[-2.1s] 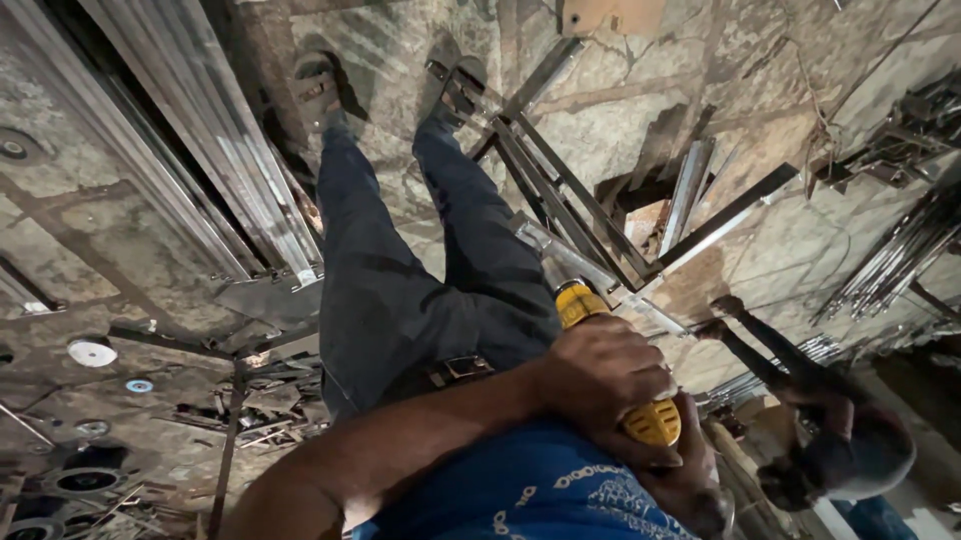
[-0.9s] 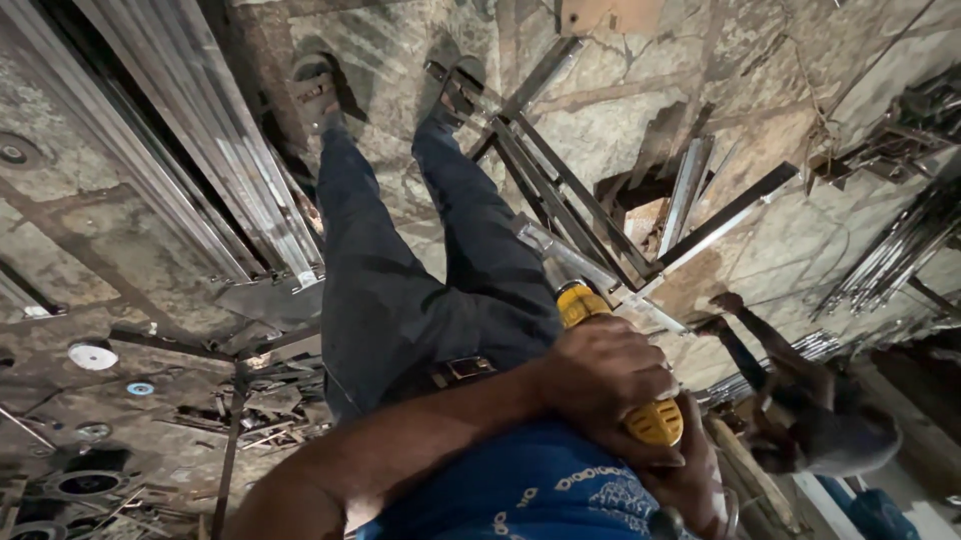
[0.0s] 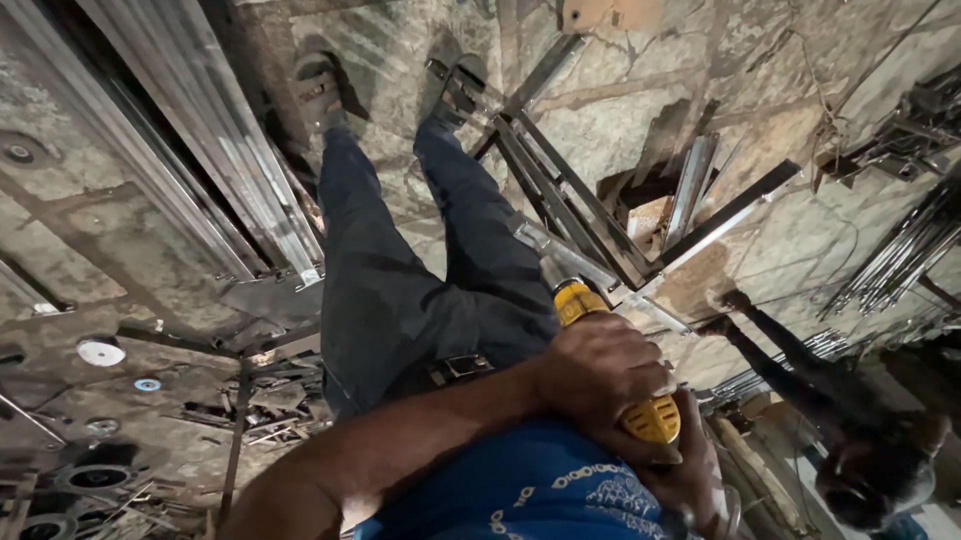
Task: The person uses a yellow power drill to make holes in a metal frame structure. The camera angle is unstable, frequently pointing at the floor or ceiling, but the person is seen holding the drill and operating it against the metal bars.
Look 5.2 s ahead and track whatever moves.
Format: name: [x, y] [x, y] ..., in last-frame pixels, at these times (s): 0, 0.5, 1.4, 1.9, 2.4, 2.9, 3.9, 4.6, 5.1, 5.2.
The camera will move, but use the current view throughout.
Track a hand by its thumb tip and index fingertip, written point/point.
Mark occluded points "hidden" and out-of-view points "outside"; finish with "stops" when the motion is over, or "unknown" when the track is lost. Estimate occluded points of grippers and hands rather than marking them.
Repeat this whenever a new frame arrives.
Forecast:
left hand: [663, 461]/[661, 383] [667, 457]/[652, 385] [643, 382]/[672, 364] [653, 386]/[669, 368] [668, 457]/[662, 381] [658, 386]/[667, 372] [658, 384]/[664, 369] [645, 392]/[669, 371] [661, 448]/[661, 382] [663, 439]/[657, 385]
right hand: [630, 446]/[664, 397] [635, 447]/[664, 395] [622, 448]/[653, 382] [625, 449]/[652, 391] [640, 450]/[667, 389] [649, 451]/[672, 381] [625, 445]/[651, 391] [628, 449]/[661, 401] [630, 450]/[663, 394] [632, 438]/[668, 388]

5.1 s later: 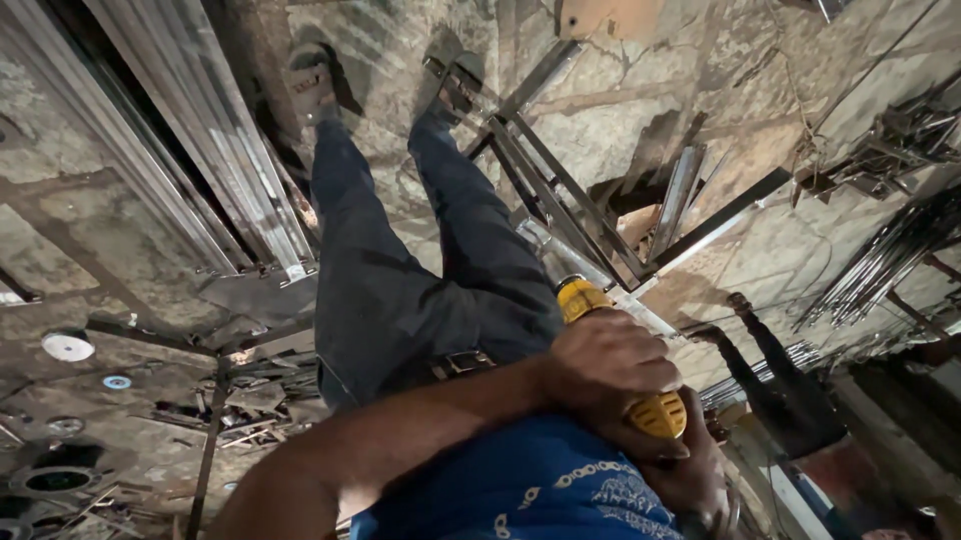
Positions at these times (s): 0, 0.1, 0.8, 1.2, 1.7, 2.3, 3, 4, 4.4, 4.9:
left hand: [667, 445]/[667, 379] [668, 436]/[663, 382] [663, 429]/[661, 380] [650, 399]/[665, 371] [662, 424]/[670, 370] [660, 416]/[667, 373] [663, 421]/[678, 370] [658, 410]/[671, 368] [661, 414]/[674, 371] [654, 400]/[678, 373]
right hand: [628, 449]/[661, 394] [629, 438]/[665, 389] [634, 444]/[657, 400] [637, 441]/[663, 392] [639, 442]/[663, 393] [653, 422]/[659, 389] [651, 522]/[663, 477] [643, 514]/[680, 459] [659, 450]/[687, 387] [645, 439]/[677, 397]

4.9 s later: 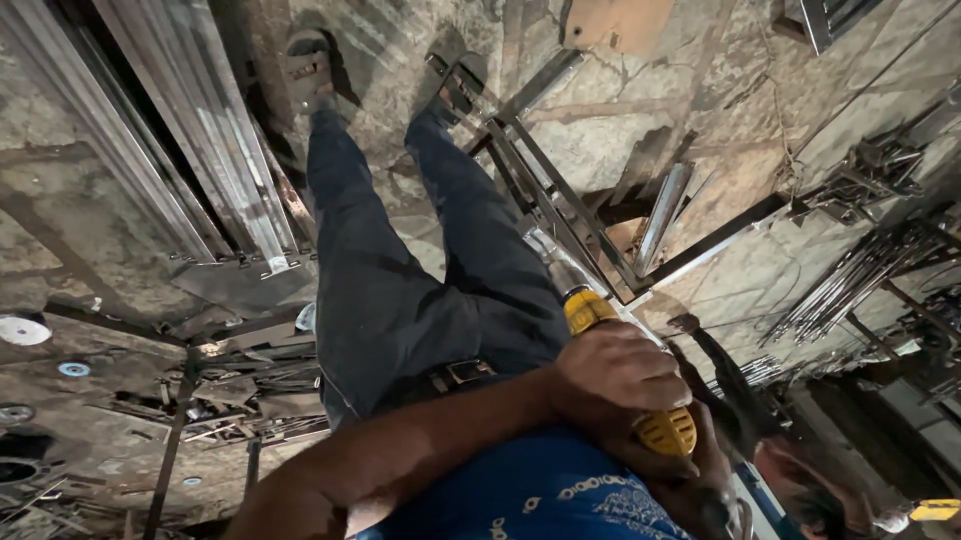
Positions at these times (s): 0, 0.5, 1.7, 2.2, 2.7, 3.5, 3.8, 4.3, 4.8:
left hand: [659, 416]/[685, 390] [658, 414]/[683, 384] [669, 427]/[687, 390] [663, 427]/[682, 392] [660, 407]/[686, 385] [666, 428]/[675, 397] [668, 430]/[681, 394] [665, 449]/[683, 395] [674, 457]/[676, 395]
right hand: [640, 452]/[673, 412] [649, 453]/[672, 399] [705, 416]/[668, 419] [664, 449]/[672, 402] [653, 450]/[677, 407] [634, 455]/[678, 399] [649, 462]/[677, 421] [633, 466]/[666, 413] [659, 462]/[684, 413]

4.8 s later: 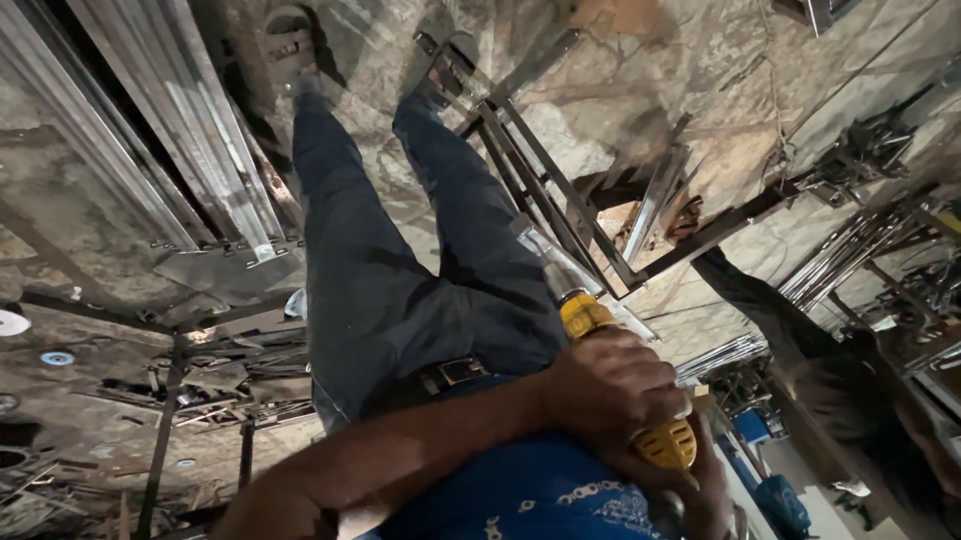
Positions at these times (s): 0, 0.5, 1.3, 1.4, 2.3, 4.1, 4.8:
yellow power drill: [623, 378] [624, 377] [622, 371] [625, 369] [602, 464] outside outside
left hand: [674, 469]/[678, 406] [669, 457]/[670, 408] [677, 470]/[666, 409] [658, 439]/[687, 398] outside/[618, 514] outside outside
right hand: [653, 457]/[678, 408] [635, 449]/[662, 404] [677, 469]/[696, 431] [676, 439]/[698, 399] [550, 533]/[550, 495] unknown

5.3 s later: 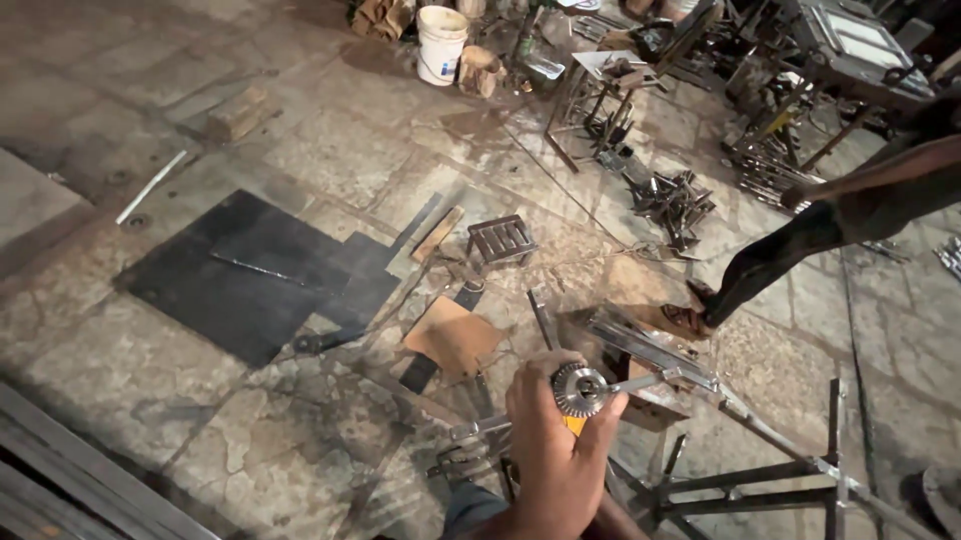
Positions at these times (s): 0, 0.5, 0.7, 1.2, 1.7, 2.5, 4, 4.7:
yellow power drill: [577, 408] [584, 416] [557, 408] [506, 429] [528, 429] [513, 415] [501, 412] [495, 411]
left hand: [620, 396]/[576, 358] [616, 401]/[575, 365] [578, 395]/[547, 360] [413, 375]/[452, 381] [493, 431]/[498, 455] [521, 400]/[518, 386] [502, 400]/[499, 394] [499, 399]/[493, 392]

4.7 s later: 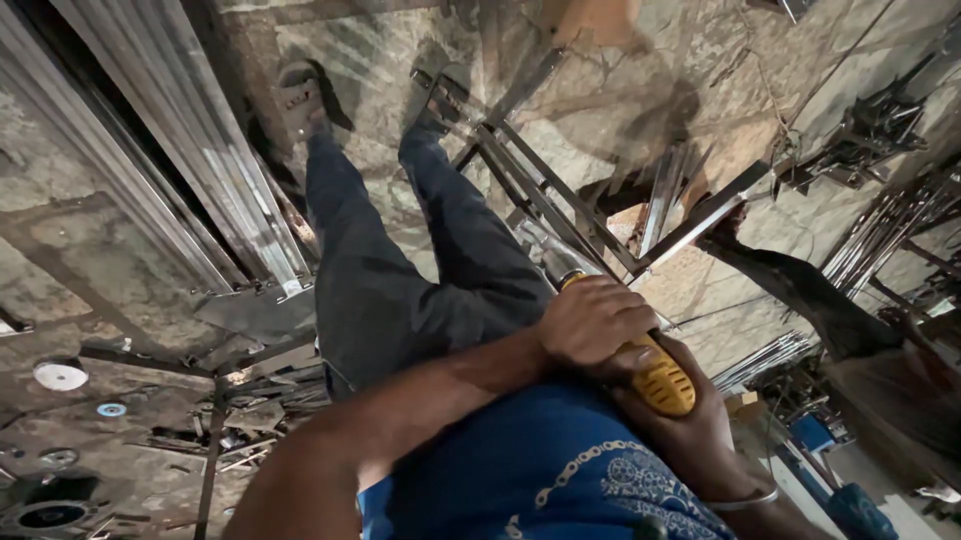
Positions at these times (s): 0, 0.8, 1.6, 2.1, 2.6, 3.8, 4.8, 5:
right hand: [618, 397]/[636, 348] [608, 401]/[647, 338] [622, 395]/[660, 330] [620, 399]/[662, 331] [618, 399]/[663, 335] [629, 402]/[667, 334] [674, 398]/[683, 344] [671, 406]/[686, 347]

